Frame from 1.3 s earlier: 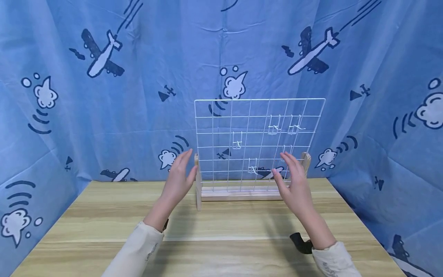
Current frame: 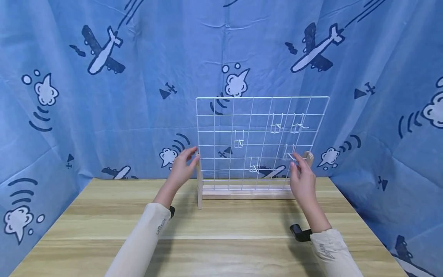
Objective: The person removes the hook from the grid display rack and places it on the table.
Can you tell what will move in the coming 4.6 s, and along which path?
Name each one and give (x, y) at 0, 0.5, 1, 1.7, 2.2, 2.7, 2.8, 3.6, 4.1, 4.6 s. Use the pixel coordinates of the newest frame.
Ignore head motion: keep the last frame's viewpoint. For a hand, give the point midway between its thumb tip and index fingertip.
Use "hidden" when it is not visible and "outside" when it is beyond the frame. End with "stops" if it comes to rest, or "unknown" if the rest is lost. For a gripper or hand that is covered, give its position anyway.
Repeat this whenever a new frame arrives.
white wire hook: (289, 154) (289, 154) (289, 154) (288, 153) (287, 151) (289, 150) (289, 150) (290, 158) (291, 166) (289, 172)
right hand: (299, 158) (300, 157) (299, 156) (297, 155) (297, 153) (299, 153) (299, 153) (300, 164) (300, 172) (298, 178)

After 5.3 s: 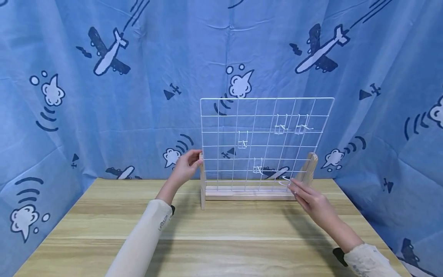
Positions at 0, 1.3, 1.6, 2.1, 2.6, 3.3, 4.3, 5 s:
white wire hook: (288, 182) (280, 203) (279, 204) (278, 203) (278, 204) (277, 205) (278, 207) (280, 208)
right hand: (299, 191) (290, 207) (289, 207) (288, 208) (287, 210) (287, 214) (287, 217) (283, 200)

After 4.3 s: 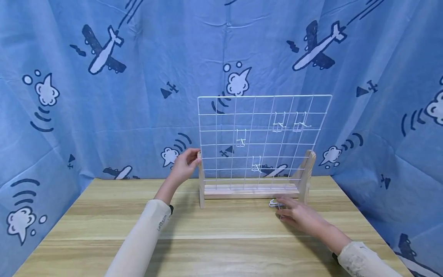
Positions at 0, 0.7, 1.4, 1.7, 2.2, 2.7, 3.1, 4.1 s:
right hand: (286, 215) (281, 198) (295, 174) (299, 159) (311, 143) (311, 131) (311, 126) (307, 124)

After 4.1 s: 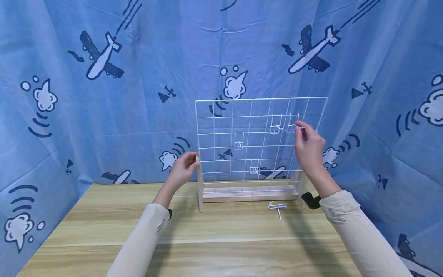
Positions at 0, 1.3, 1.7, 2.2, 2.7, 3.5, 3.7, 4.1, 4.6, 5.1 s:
white wire hook: (293, 125) (297, 131) (295, 137) (291, 145) (288, 152) (280, 164) (278, 167) (275, 172) (271, 177) (266, 182)
right hand: (303, 125) (308, 133) (306, 138) (302, 146) (299, 154) (292, 165) (289, 168) (286, 174) (281, 179) (277, 183)

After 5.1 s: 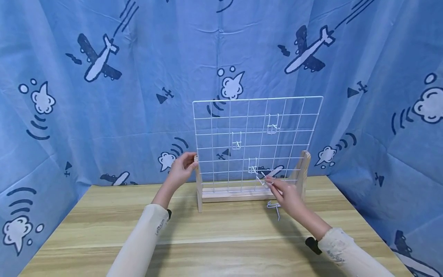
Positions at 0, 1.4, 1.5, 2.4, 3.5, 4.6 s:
white wire hook: (264, 181) (257, 190) (256, 191) (253, 199) (252, 203) (254, 206)
right hand: (275, 182) (267, 193) (267, 194) (263, 201) (262, 206) (264, 214)

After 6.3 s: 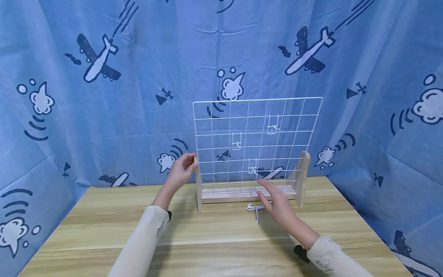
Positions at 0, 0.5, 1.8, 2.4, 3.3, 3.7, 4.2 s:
right hand: (265, 187) (266, 177) (260, 171) (258, 169) (260, 168) (259, 170) (257, 175)

